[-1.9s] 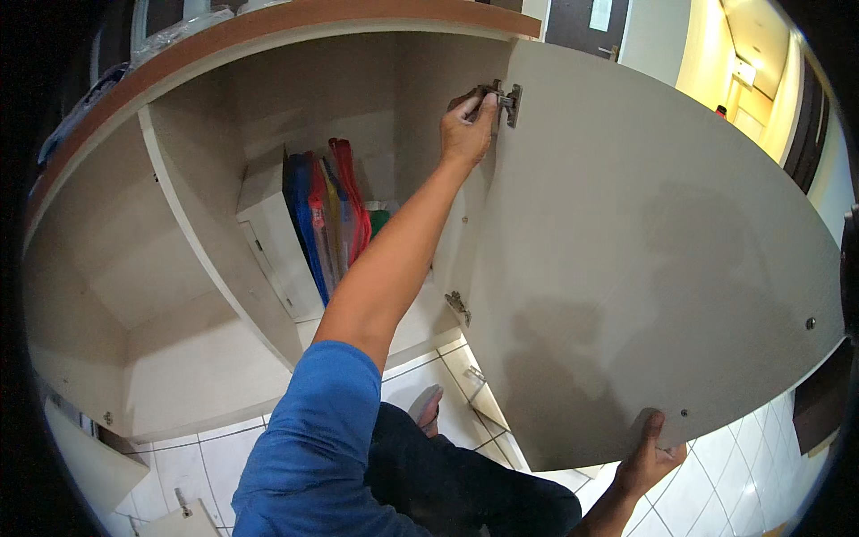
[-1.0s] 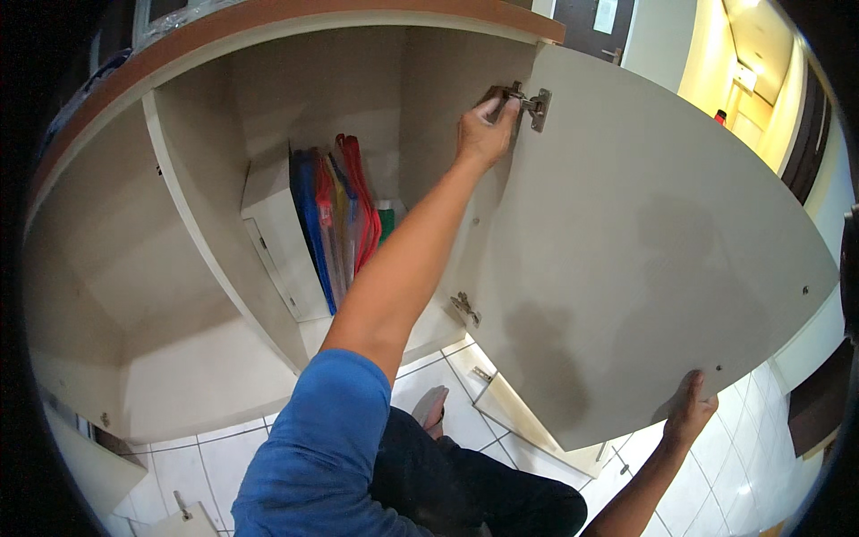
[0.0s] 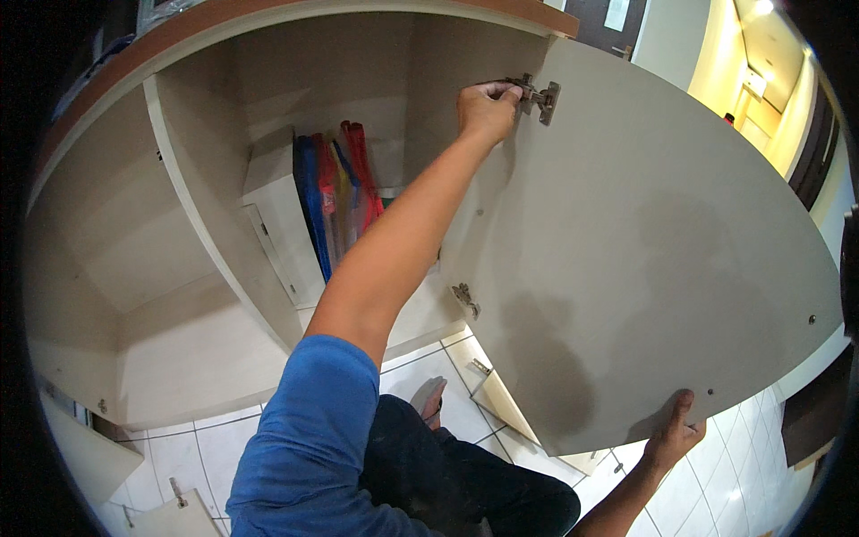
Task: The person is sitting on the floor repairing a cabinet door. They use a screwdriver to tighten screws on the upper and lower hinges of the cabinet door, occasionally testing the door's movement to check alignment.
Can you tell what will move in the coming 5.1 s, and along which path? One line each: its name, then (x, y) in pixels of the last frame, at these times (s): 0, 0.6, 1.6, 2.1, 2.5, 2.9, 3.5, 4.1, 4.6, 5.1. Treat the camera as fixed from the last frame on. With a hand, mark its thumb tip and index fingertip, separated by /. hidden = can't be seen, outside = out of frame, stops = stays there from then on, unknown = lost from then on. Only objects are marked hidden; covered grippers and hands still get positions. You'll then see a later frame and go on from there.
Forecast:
beige cabinet door: (651, 252) (638, 250) (647, 265) (653, 269) (640, 260) (625, 266) (609, 278) (643, 256) stops
small metal screw: hidden hidden (336, 288) (336, 288) hidden hidden hidden hidden hidden (465, 89)
left hand: (523, 93)/(514, 94) (543, 99)/(529, 93) (554, 102)/(475, 69) (558, 104)/(479, 68) (551, 119)/(483, 76) (537, 119)/(487, 70) (393, 310)/(395, 301) (401, 311)/(397, 308) (498, 105)/(495, 105) (519, 91)/(515, 84)
right hand: (688, 393)/(681, 392) (692, 394)/(683, 408) (710, 381)/(707, 391) (716, 407)/(723, 407) (702, 409)/(704, 408) (705, 402)/(696, 412) (707, 409)/(699, 418) (699, 404)/(703, 418) (703, 405)/(713, 408) (703, 407)/(711, 411)

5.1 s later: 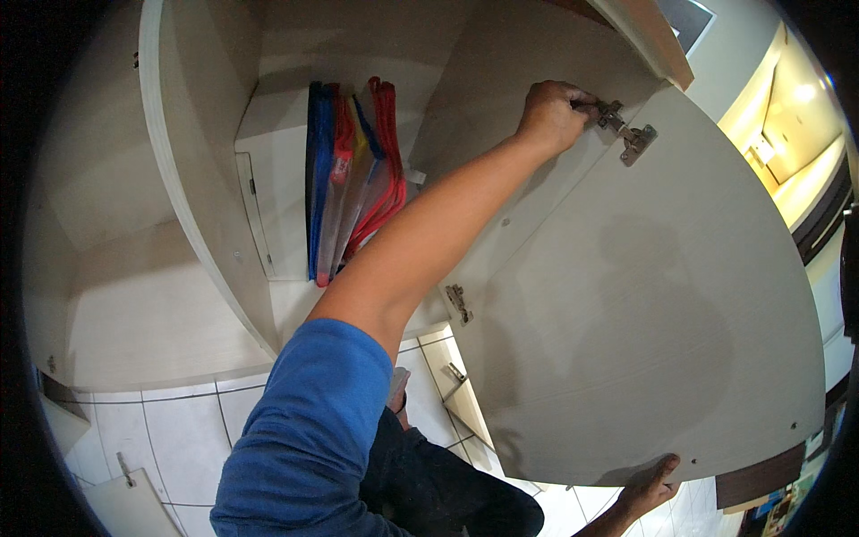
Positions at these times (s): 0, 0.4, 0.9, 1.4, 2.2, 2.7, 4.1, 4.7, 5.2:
small metal screw: (591, 107) (585, 105) (595, 109) (604, 112) (609, 113) (603, 106) hidden hidden hidden
left hand: (597, 113)/(593, 103) (589, 110)/(588, 105) (587, 109)/(578, 101) (593, 106)/(591, 103) (588, 110)/(588, 105) (577, 104)/(581, 96) (589, 103)/(590, 94) (584, 103)/(583, 78) (575, 97)/(576, 94)
right hand: (675, 457)/(676, 457) (676, 458)/(674, 459) (671, 453)/(666, 465) (672, 451)/(666, 461) (672, 450)/(668, 461) (669, 456)/(668, 462) (662, 456)/(663, 458) (664, 457)/(656, 460) (660, 455)/(655, 453)

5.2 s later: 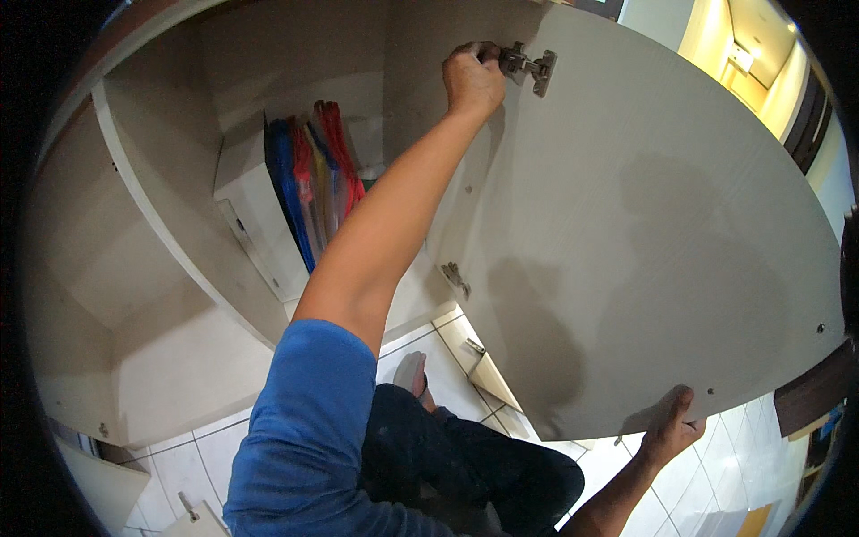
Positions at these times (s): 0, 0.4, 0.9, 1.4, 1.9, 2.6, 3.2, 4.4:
beige cabinet door: (640, 235) (630, 247) (629, 266) (635, 262) (637, 255) (631, 248) (639, 245) (645, 241)
left hand: (489, 54)/(491, 51) (391, 293)/(394, 287) (300, 428)/(299, 427) (314, 434)/(311, 430) (312, 436)/(309, 433) (304, 432)/(301, 429) (300, 414)/(293, 409) (507, 55)/(518, 62)
right hand: (685, 391)/(683, 390) (691, 375)/(692, 369) (698, 362)/(697, 351) (707, 362)/(705, 356) (710, 357)/(711, 351) (708, 361)/(702, 358) (709, 370)/(702, 368) (704, 387)/(702, 387)

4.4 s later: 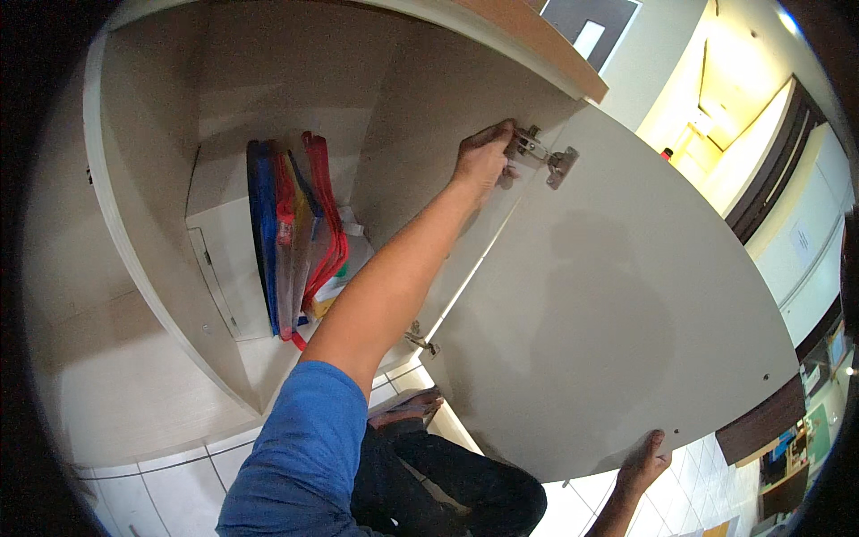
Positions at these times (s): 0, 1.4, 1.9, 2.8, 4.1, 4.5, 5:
beige cabinet door: (604, 309) (599, 304) (602, 305) (577, 320) stops
left hand: (515, 129)/(522, 137) (515, 128)/(512, 135) (521, 128)/(515, 144) (524, 130)/(503, 132) (436, 305)/(446, 292) (429, 302)/(450, 292) (391, 312)/(446, 290)
right hand: (658, 432)/(654, 431) (648, 439)/(647, 439) (651, 442)/(651, 447) (595, 294)/(600, 278) (476, 334)/(468, 319) (477, 335)/(463, 319) (491, 336)/(480, 319)

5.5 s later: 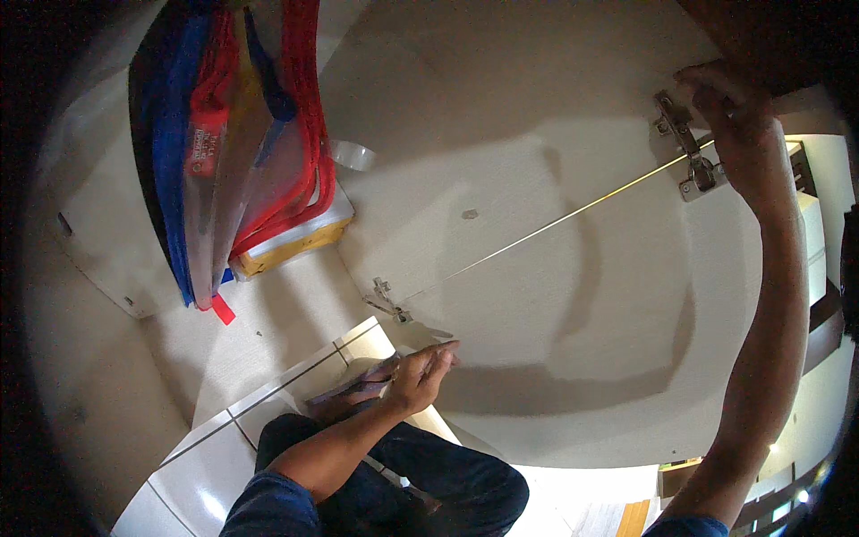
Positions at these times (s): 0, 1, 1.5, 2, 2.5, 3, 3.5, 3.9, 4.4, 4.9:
left hand: (444, 353)/(450, 343) (389, 335)/(400, 343) (381, 324)/(392, 332) (380, 321)/(392, 330) (398, 321)/(402, 328) outside/(247, 535) outside outside (180, 531)/outside (177, 528)/outside
right hand: (700, 89)/(691, 78) (635, 92)/(644, 72) (569, 85)/(582, 56) (468, 219)/(480, 165) (350, 419)/(348, 378) (284, 488)/(267, 449) (298, 503)/(283, 467) (292, 523)/(277, 486) outside (650, 85)/(663, 87)

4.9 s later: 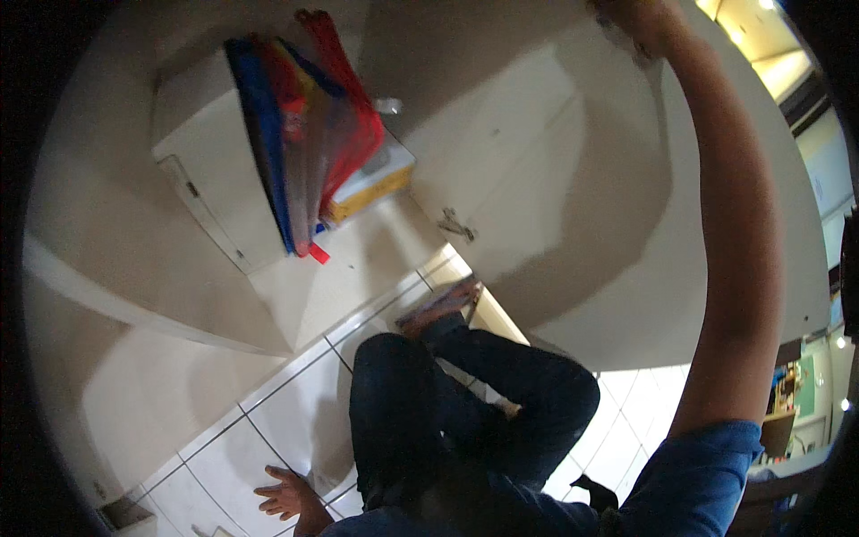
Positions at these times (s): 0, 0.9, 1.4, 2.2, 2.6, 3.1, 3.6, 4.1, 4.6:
clear-handled screwdriver: hidden (605, 483) (524, 487) (417, 312) (313, 277) (298, 291) stops
left hand: (269, 470)/(256, 497) (249, 435)/(231, 458) (294, 340)/(281, 336) (427, 326)/(410, 297) (316, 301)/(307, 281) (336, 402)/(314, 383) (280, 458)/(259, 468) unknown
right hand: (600, 5)/(615, 3) (672, 392)/(669, 389) (532, 493)/(535, 493) (538, 301)/(525, 286) (578, 81)/(568, 72) outside outside outside outside

